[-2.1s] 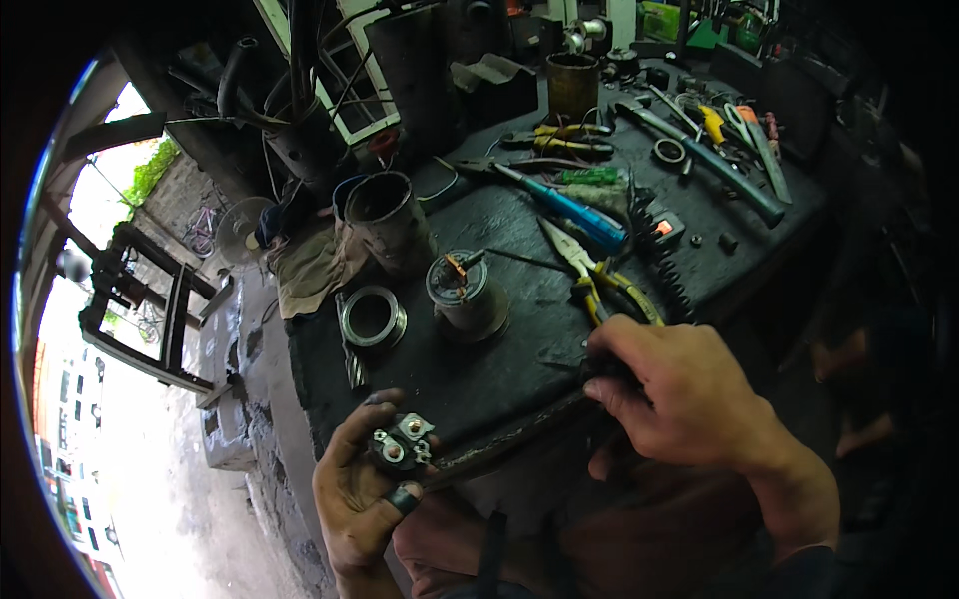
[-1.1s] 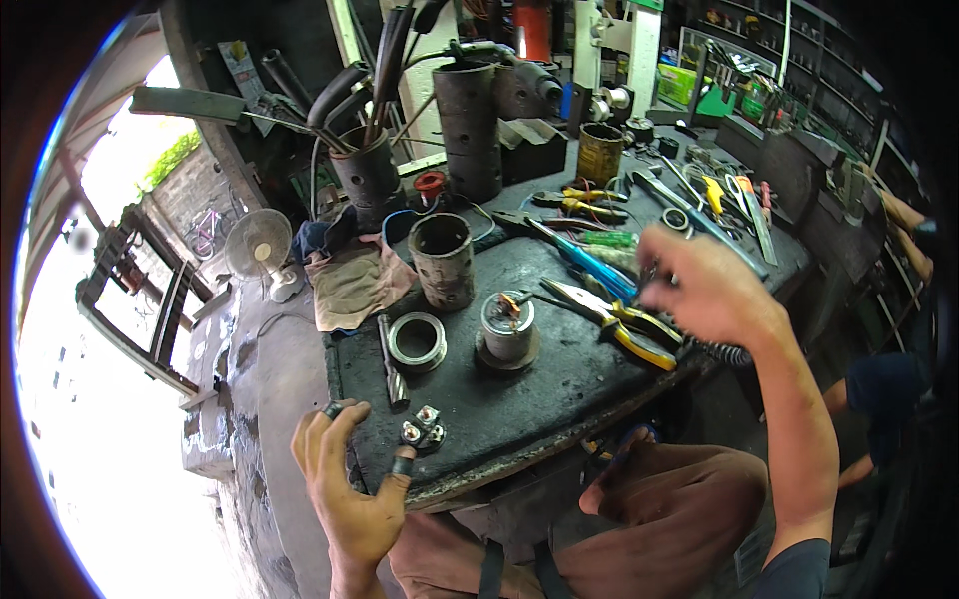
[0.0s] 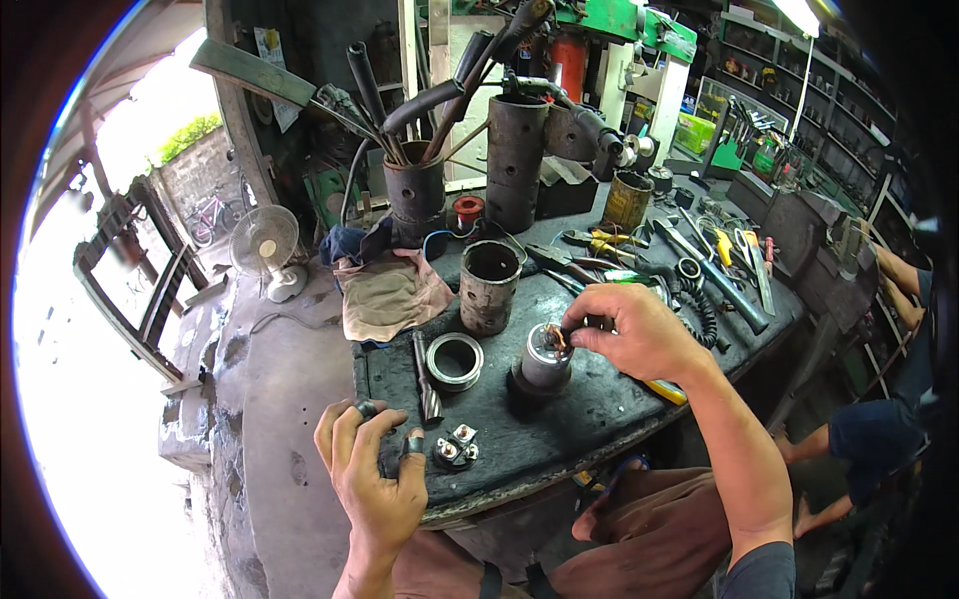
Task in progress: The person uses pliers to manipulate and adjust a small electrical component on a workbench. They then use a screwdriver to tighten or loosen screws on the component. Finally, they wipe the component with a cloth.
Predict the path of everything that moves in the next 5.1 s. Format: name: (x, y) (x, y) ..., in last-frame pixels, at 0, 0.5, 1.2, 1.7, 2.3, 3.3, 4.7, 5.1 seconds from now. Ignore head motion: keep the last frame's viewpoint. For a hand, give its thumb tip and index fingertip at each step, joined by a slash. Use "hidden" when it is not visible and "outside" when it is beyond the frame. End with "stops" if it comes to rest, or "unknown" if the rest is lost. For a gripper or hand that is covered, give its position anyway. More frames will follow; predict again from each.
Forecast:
small copper contact plate assembly: (557, 338) (585, 333) (565, 404) (564, 405) (574, 408) (556, 459) (381, 440) (384, 437)
dirty beige cloth: (391, 294) (391, 294) (391, 294) (391, 294) (391, 294) (391, 294) (359, 303) (414, 203)
left hand: (412, 447)/(399, 419) (493, 417)/(489, 379) (478, 432)/(485, 405) (474, 424)/(475, 394) (449, 463)/(445, 399) (569, 481)/(542, 438) (399, 439)/(369, 432) (405, 430)/(363, 429)
right hand: (577, 342)/(571, 324) (597, 341)/(596, 327) (582, 404)/(580, 389) (583, 405)/(580, 392) (591, 409)/(585, 394) (613, 419)/(619, 390) (375, 303)/(379, 293) (463, 217)/(491, 222)

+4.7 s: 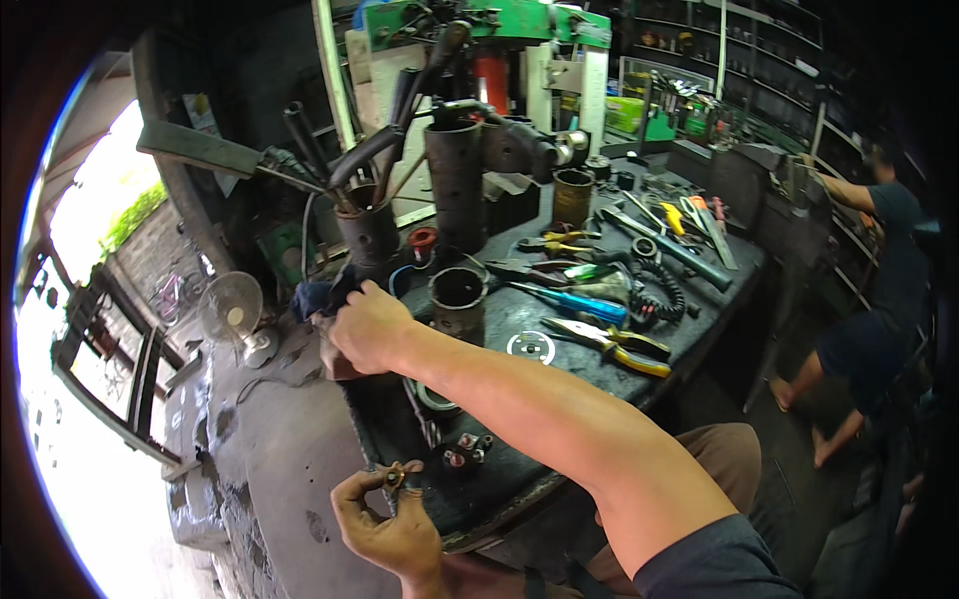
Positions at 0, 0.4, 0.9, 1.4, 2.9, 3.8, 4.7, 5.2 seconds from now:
small copper contact plate assembly: (394, 479) (397, 474) (558, 469) (446, 502) (567, 423) (569, 433) (567, 432) (570, 439)
yellow-handled long-nose pliers: (607, 340) (607, 340) (607, 340) (607, 340) (667, 384) (645, 440) (646, 449) (649, 458)
dirty beige cloth: (339, 353) (376, 251) (554, 404) (510, 399) (558, 386) stops
left hand: (410, 474)/(380, 474) (414, 464)/(374, 472) (577, 473)/(540, 459) (471, 497)/(431, 491) (550, 447)/(542, 392) (551, 455)/(548, 407) (552, 453)/(555, 417) (548, 461)/(548, 448)
right hand: (354, 350)/(356, 340) (424, 256)/(451, 255) (581, 415)/(583, 406) (526, 389)/(520, 379) (671, 414)/(683, 384) (656, 449)/(676, 428) (668, 459)/(675, 443) (671, 472)/(679, 447)

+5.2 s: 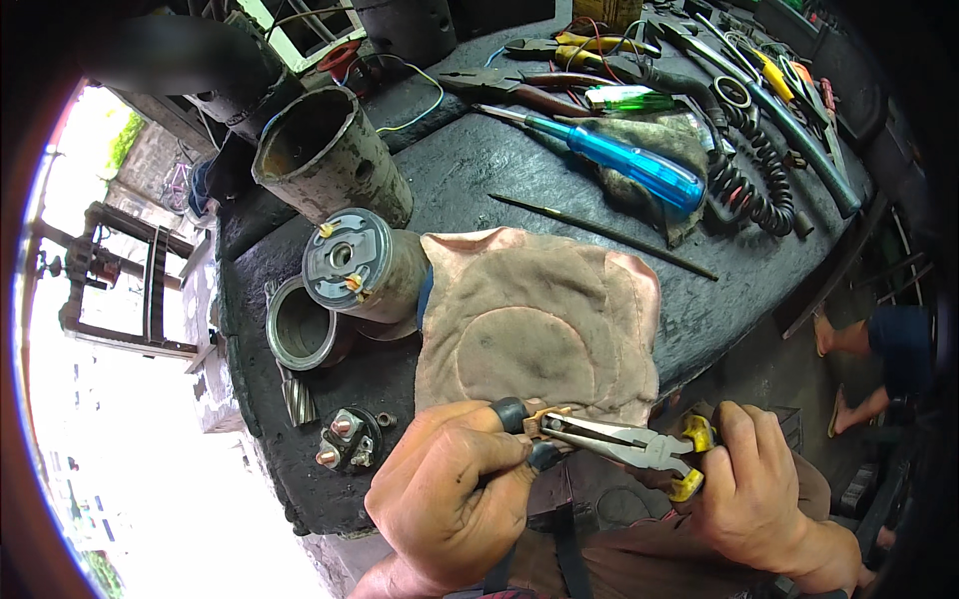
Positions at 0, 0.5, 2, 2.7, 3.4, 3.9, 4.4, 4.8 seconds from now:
left hand: (503, 446)/(497, 443) (491, 441)/(497, 427) (519, 452)/(501, 444) (526, 449)/(501, 457) (506, 452)/(504, 460) (510, 450)/(487, 452) (499, 452)/(498, 448) (516, 452)/(499, 440)
right hand: (694, 481)/(719, 454) (690, 463)/(714, 448) (684, 453)/(715, 443) (682, 458)/(706, 449) (681, 476)/(700, 462) (677, 465)/(699, 451) (690, 466)/(709, 457) (686, 476)/(699, 457)

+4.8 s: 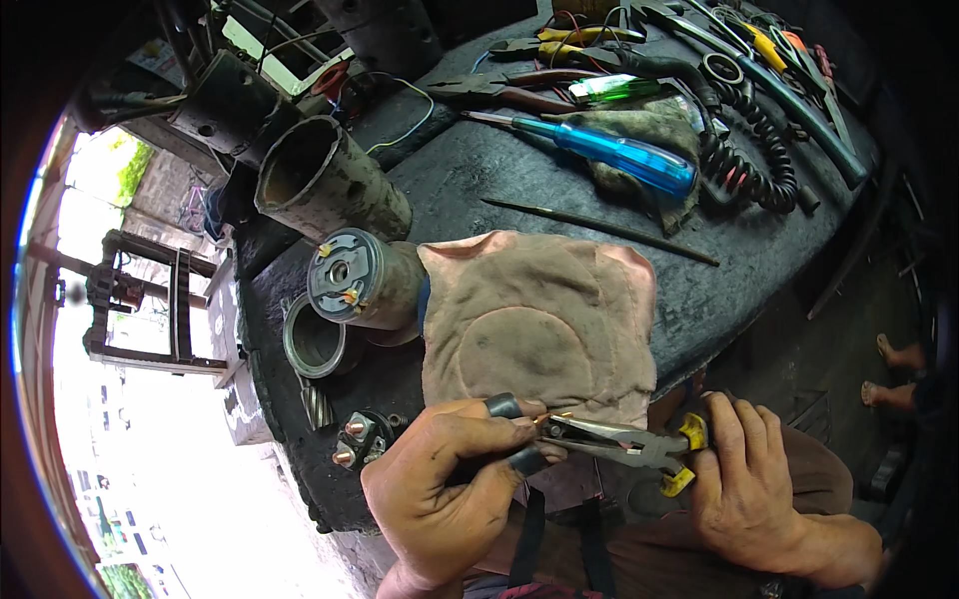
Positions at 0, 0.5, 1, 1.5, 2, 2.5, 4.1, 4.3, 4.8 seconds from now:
yellow-handled long-nose pliers: (667, 451) (668, 453) (671, 449) (660, 446) (660, 449) (651, 441) (652, 457) (649, 453) (649, 441)
left hand: (525, 448)/(504, 437) (523, 442)/(499, 436) (515, 448)/(499, 443) (530, 451)/(512, 443) (515, 453)/(501, 452) (528, 452)/(502, 439) (519, 460)/(506, 456) (507, 455)/(510, 453) (524, 447)/(497, 432)
right hand: (702, 469)/(714, 448) (701, 471)/(714, 444) (702, 462)/(720, 447) (683, 466)/(703, 451) stops

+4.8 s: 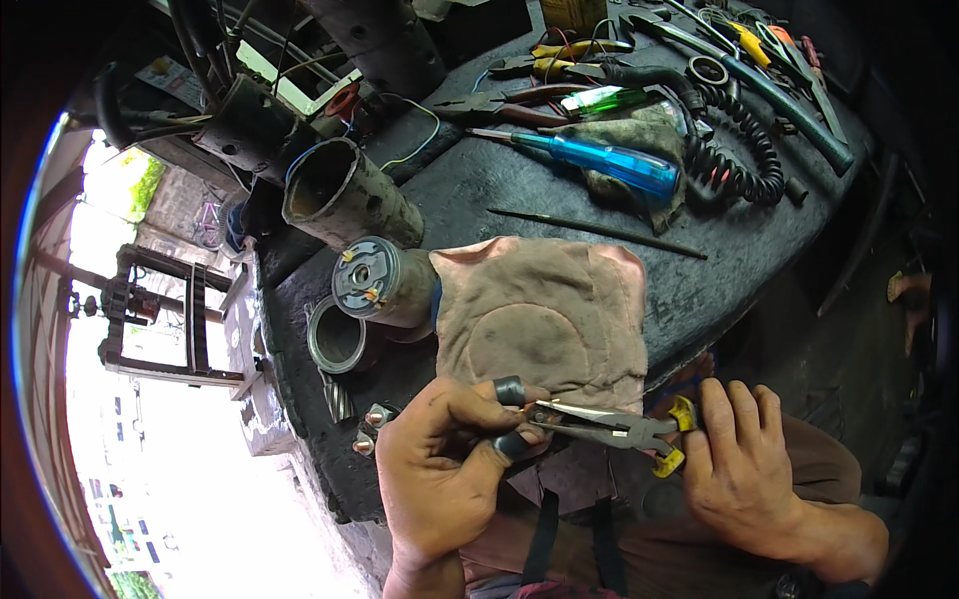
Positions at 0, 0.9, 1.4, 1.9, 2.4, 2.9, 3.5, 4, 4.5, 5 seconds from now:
small copper contact plate assembly: (536, 410) (552, 394) (559, 395) (563, 395) (562, 397) (560, 395) (571, 384) (280, 450) (313, 463) (313, 463)
yellow-handled long-nose pliers: (653, 433) (691, 410) (697, 410) (709, 405) (719, 392) (721, 377) (754, 362) (667, 363) (552, 344) (729, 291)
left hand: (531, 434)/(504, 419) (526, 430)/(537, 369) (528, 421)/(539, 375) (531, 419)/(546, 374) (526, 425)/(555, 377) (526, 417)/(553, 376) (550, 407)/(552, 357) (284, 467)/(255, 435) (311, 476)/(296, 452) (310, 474)/(303, 449)
right hand: (689, 453)/(705, 436) (738, 465)/(755, 429) (745, 468)/(763, 434) (760, 468)/(773, 436) (774, 436)/(792, 407) (767, 434)/(791, 411) (762, 441)/(775, 416) (660, 498)/(664, 484) (540, 486)/(510, 434) (693, 432)/(715, 403)

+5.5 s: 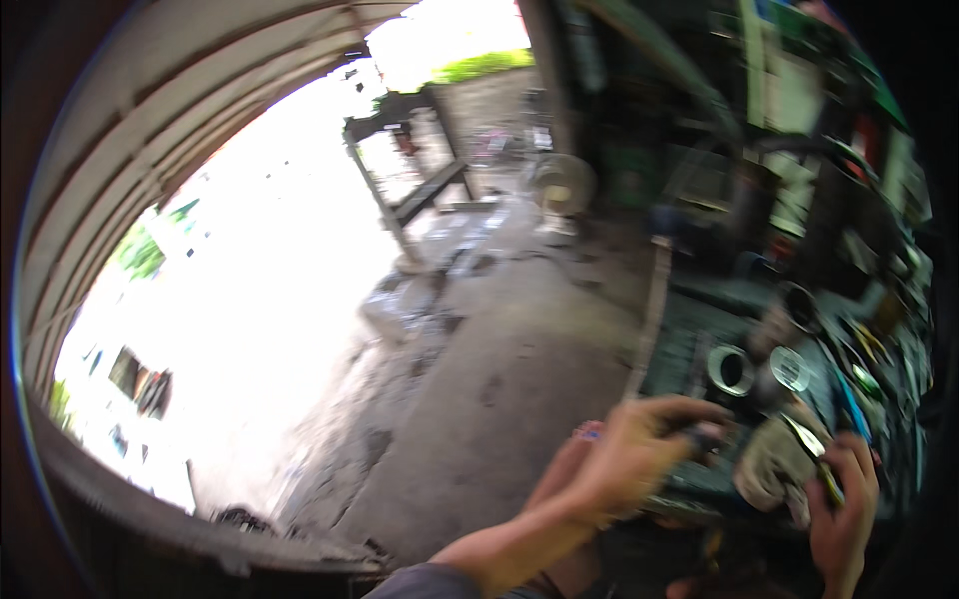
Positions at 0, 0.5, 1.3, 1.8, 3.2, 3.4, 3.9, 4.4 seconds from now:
small copper contact plate assembly: (715, 434) hidden hidden (784, 507) (652, 426) (651, 425) (650, 415) (643, 397)
left hand: (707, 435)/(715, 417) (773, 447)/(788, 421) (795, 466)/(809, 442) (775, 503)/(779, 494) (638, 420)/(648, 413) (628, 424)/(645, 411) (637, 408)/(651, 406) (630, 393)/(646, 382)
right hand: (812, 487)/(825, 460) (795, 450)/(800, 423) (809, 458)/(813, 444) (776, 532)/(797, 511) (800, 482)/(804, 462) (797, 473)/(802, 453) (772, 494)/(776, 474) (751, 461)/(751, 445)

